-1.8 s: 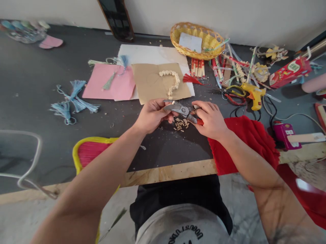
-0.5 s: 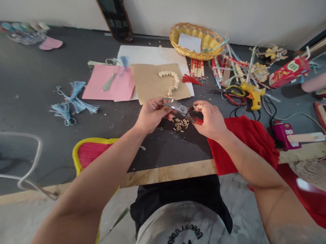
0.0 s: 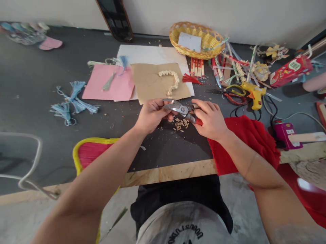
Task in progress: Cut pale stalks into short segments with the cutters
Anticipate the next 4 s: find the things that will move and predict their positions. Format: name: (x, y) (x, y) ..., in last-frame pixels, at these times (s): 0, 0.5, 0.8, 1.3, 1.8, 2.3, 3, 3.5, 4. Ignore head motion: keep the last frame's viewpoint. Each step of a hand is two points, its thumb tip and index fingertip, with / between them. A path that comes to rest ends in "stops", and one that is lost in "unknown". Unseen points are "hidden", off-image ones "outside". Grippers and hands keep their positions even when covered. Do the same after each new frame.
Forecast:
red-handled metal shears: (185, 112) (185, 114) (186, 114) (185, 113) (185, 113) (186, 114) (186, 113) (191, 106) (189, 99)
short pale stalk: (172, 102) (172, 104) (173, 105) (172, 104) (172, 105) (172, 105) (172, 104) (177, 113) hidden
left hand: (174, 108)/(174, 110) (174, 110)/(174, 112) (175, 111)/(175, 113) (174, 111)/(174, 113) (175, 111)/(175, 112) (176, 111)/(176, 112) (174, 113)/(175, 113) (178, 108)/(177, 108) (203, 100)/(198, 106)
right hand: (194, 120)/(192, 116) (192, 122)/(190, 104) (195, 121)/(190, 108) (196, 121)/(192, 118) (195, 121)/(193, 118) (195, 121)/(189, 108) (192, 121)/(190, 101) (193, 116)/(195, 106) (187, 120)/(192, 115)

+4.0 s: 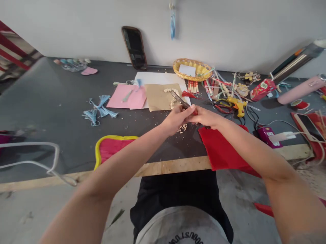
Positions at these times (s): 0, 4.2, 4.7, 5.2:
red-handled metal shears: (185, 105) (182, 108) (182, 106) (194, 101)
left hand: (195, 105)/(192, 110) (205, 129)/(211, 115) (188, 109)/(188, 114) (185, 110)/(185, 110)
right hand: (184, 120)/(188, 118) (198, 123)/(198, 116) (188, 119)/(189, 110) (197, 114)/(198, 107)

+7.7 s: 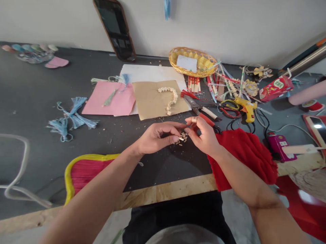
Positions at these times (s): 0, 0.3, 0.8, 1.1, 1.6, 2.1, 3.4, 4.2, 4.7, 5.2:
short pale stalk: (181, 139) (181, 143) (185, 147) (185, 146) (182, 131) (181, 132) (178, 127) (178, 125) (175, 123) (174, 123)
left hand: (180, 138)/(180, 140) (181, 143)/(182, 144) (182, 144)/(185, 148) (182, 144)/(185, 146) (179, 132)/(180, 133) (179, 133)/(181, 134) (176, 128)/(176, 128) (176, 127)/(175, 127) (173, 124)/(173, 125) (172, 124)/(172, 125)
right hand: (187, 129)/(186, 122) (186, 130)/(185, 128) (189, 128)/(188, 126) (194, 123)/(190, 121) (185, 132)/(183, 134) (185, 134)/(183, 133) (187, 130)/(182, 129) (186, 129)/(180, 128) (200, 118)/(194, 116) (199, 118)/(202, 116)

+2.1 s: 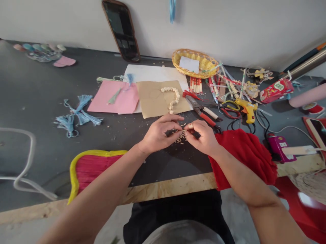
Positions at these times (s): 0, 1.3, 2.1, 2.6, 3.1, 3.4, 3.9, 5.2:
red-handled metal shears: (199, 112) (199, 112) (199, 112) (199, 112) (200, 112) (203, 110) (202, 109) (184, 119)
short pale stalk: (183, 130) (180, 125) (180, 124) (176, 122) (176, 121) (176, 120) (163, 107) (155, 102)
left hand: (181, 132)/(182, 132) (177, 126)/(178, 127) (178, 125)/(177, 125) (175, 123)/(175, 124) (174, 122)/(174, 124) (174, 121)/(174, 123) (164, 109)/(164, 111) (157, 104)/(157, 108)
right hand: (186, 132)/(185, 132) (188, 129)/(183, 127) (187, 128)/(181, 127) (201, 117)/(195, 115) (200, 118)/(203, 116) (204, 115)/(205, 116) (200, 121)/(202, 115) (190, 129)/(194, 127)

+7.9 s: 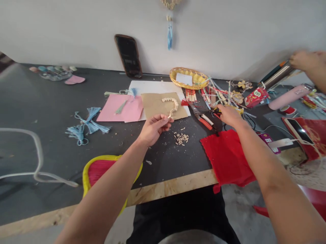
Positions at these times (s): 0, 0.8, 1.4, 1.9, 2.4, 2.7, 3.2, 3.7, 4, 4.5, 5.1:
short pale stalk: (169, 117) (171, 118) (171, 118) (168, 115) (170, 116) (172, 118) (174, 120) (176, 123) stops
red and black loop-handled scissors: (218, 114) (211, 114) (211, 114) (209, 117) (206, 120) (202, 119) (192, 122) (188, 127) stops
left hand: (169, 119)/(168, 121) (173, 120)/(171, 121) (173, 121)/(171, 121) (171, 117)/(168, 118) (173, 119)/(169, 119) (175, 121)/(172, 122) (176, 121)/(173, 123) (177, 125)/(176, 125) stops
right hand: (223, 114)/(217, 109) (198, 123)/(197, 111) (197, 125)/(194, 113) (194, 128)/(191, 115) (192, 130)/(188, 119) (192, 131)/(188, 118) (191, 133)/(185, 121) (187, 135)/(181, 123) stops

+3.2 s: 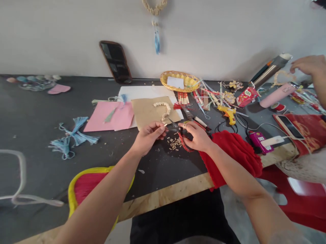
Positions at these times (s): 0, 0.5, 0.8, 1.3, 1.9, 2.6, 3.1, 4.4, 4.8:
short pale stalk: (165, 125) (168, 128) stops
red and black loop-handled scissors: (179, 129) (177, 134) stops
left hand: (167, 127)/(165, 128) (169, 131)/(168, 131) (169, 130)/(168, 131) (169, 130)/(169, 131) (169, 131)/(169, 132) (171, 132)/(170, 133) stops
right hand: (184, 137)/(177, 125) (181, 139)/(174, 128) (181, 139)/(173, 128) (180, 139)/(173, 129) (180, 139)/(173, 131) (179, 141)/(172, 130) stops

